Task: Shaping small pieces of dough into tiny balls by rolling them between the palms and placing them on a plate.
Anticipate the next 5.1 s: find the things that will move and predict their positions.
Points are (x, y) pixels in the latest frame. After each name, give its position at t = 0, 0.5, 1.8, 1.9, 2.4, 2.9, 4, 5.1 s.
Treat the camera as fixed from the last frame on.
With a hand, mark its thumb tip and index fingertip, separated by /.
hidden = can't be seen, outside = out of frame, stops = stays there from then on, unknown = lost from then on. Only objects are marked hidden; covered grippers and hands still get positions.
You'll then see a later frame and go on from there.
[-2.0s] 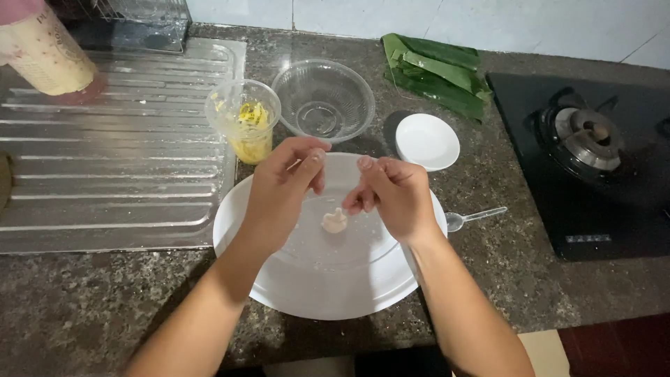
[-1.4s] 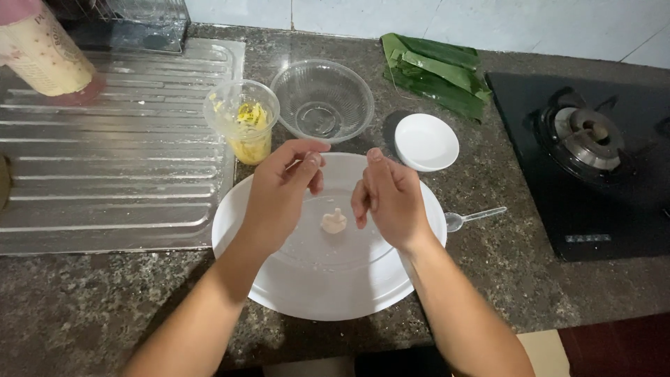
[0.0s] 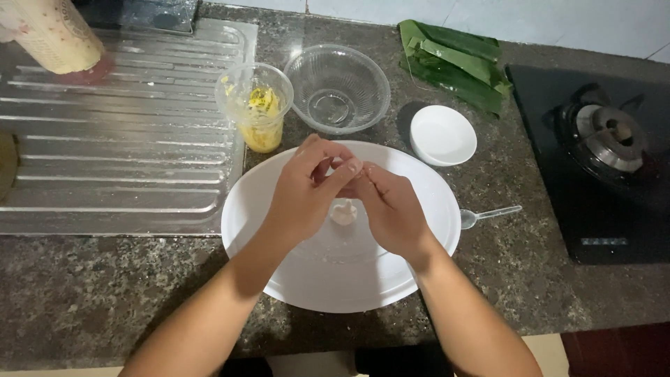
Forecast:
left hand: (353, 163)/(353, 161) (369, 171)/(379, 157) (359, 179)/(374, 165) (361, 181)/(373, 166) (354, 181)/(369, 164) (360, 182)/(371, 158) (363, 181)/(373, 158) (364, 179)/(377, 159)
right hand: (348, 168)/(328, 184) (371, 164)/(355, 209) (374, 171)/(347, 197) (373, 173)/(346, 196) (375, 174)/(346, 184) (376, 171)/(351, 199) (375, 169)/(355, 199) (379, 180)/(354, 196)

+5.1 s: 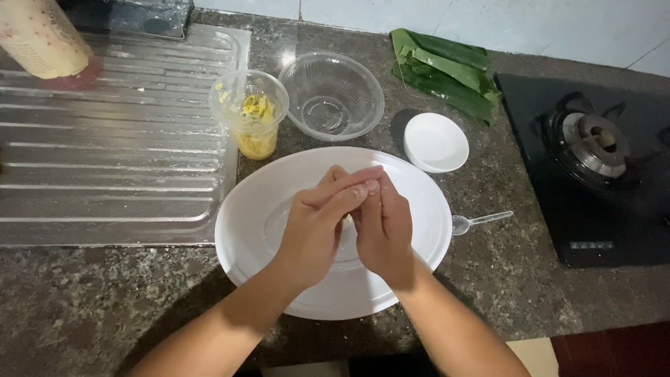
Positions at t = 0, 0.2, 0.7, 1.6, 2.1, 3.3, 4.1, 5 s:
left hand: (362, 188)/(374, 167) (362, 186)/(376, 166) (359, 182)/(378, 164) (359, 188)/(378, 174) (357, 184)/(374, 173) (356, 186)/(376, 171) (348, 183)/(364, 172) (344, 173)/(363, 168)
right hand: (376, 189)/(351, 205) (376, 187)/(353, 202) (366, 182)/(353, 197) (366, 183)/(353, 199) (365, 182)/(354, 195) (360, 184)/(350, 193) (349, 186)/(342, 195) (351, 182)/(338, 192)

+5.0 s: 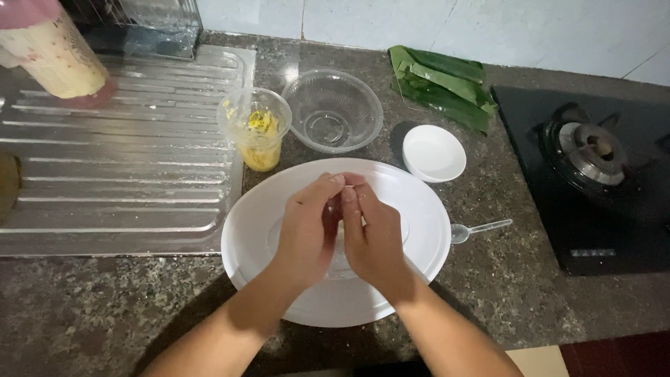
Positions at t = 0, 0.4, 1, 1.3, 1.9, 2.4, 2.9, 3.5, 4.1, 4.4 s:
small white dough piece: hidden hidden hidden (326, 182) (353, 179) (360, 179) (358, 179) (344, 176) (351, 198) (351, 196)
left hand: (343, 180)/(361, 175) (334, 188)/(346, 186) (348, 184)/(352, 203) (333, 181)/(348, 184) (348, 181)/(360, 180) (353, 187)/(357, 168) (359, 194)/(365, 167) (344, 190)/(358, 169) (363, 210)/(364, 198) (365, 210)/(365, 195)
right hand: (350, 189)/(338, 199) (392, 174)/(372, 176) (414, 175)/(410, 179) (417, 163)/(418, 183) (415, 171)/(412, 185) (371, 182)/(359, 186) (366, 184)/(354, 186) (405, 173)/(403, 192) (378, 197)/(381, 210) (373, 192)/(368, 204)

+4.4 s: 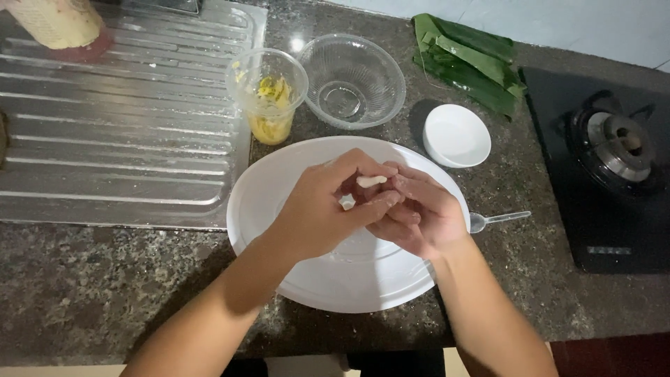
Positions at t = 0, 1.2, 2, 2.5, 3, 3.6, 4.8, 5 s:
small white dough piece: (372, 181) (365, 177) (350, 169) (354, 168) (354, 148) hidden hidden hidden
left hand: (386, 198)/(387, 182) (375, 194)/(380, 178) (353, 174)/(363, 189) (354, 178)/(358, 198) (363, 161)/(368, 131) (364, 170)/(375, 156) (357, 162)/(365, 158) (340, 144)/(353, 143)
right hand: (395, 179)/(390, 191) (388, 177)/(384, 191) (419, 179)/(422, 174) (409, 181)/(416, 164) (389, 171)/(390, 159) (383, 168)/(387, 154) (447, 147)/(415, 127) (461, 138)/(407, 109)

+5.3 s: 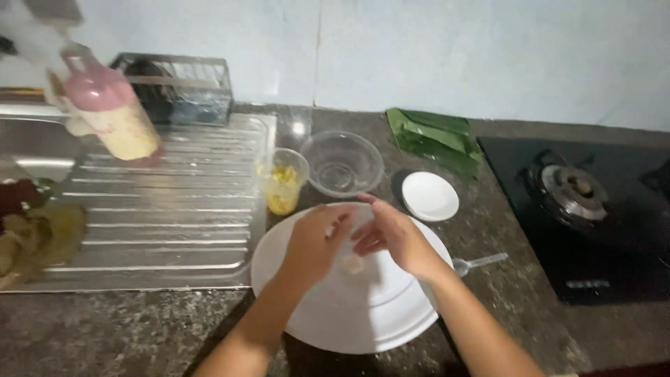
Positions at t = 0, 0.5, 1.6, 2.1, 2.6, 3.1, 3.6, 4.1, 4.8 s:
left hand: (353, 219)/(357, 208) (379, 250)/(384, 214) (359, 231)/(367, 194) (362, 234)/(370, 215) (361, 225)/(358, 214) (350, 215)/(370, 213) (353, 213)/(364, 214) (365, 223)/(383, 235) (358, 222)/(367, 217)
right hand: (378, 204)/(359, 198) (383, 218)/(371, 199) (370, 211)/(356, 206) (385, 210)/(375, 210) (378, 211)/(360, 209) (359, 228)/(359, 205) (359, 232)/(358, 208) (357, 233)/(353, 223) (355, 242)/(358, 209)

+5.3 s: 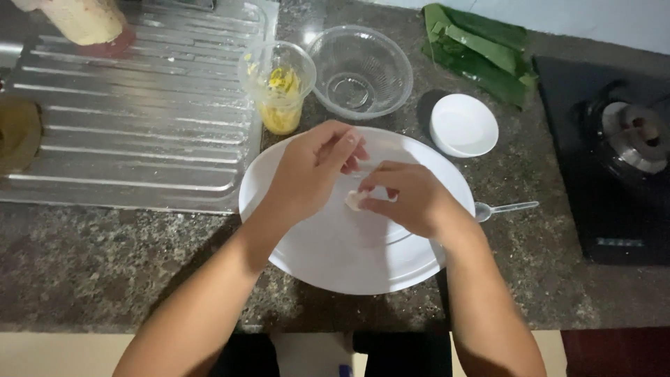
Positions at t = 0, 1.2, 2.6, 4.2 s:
larger pale dough lump: (356, 200) (412, 139) hidden (299, 188)
small white dough piece: hidden (368, 213) (386, 243) (386, 243)
left hand: (354, 136)/(362, 141) (367, 206)/(371, 202) (337, 119)/(381, 116) (340, 157)/(392, 125)
right hand: (365, 201)/(360, 192) (426, 138)/(422, 132) (351, 182)/(357, 179) (321, 258)/(297, 186)

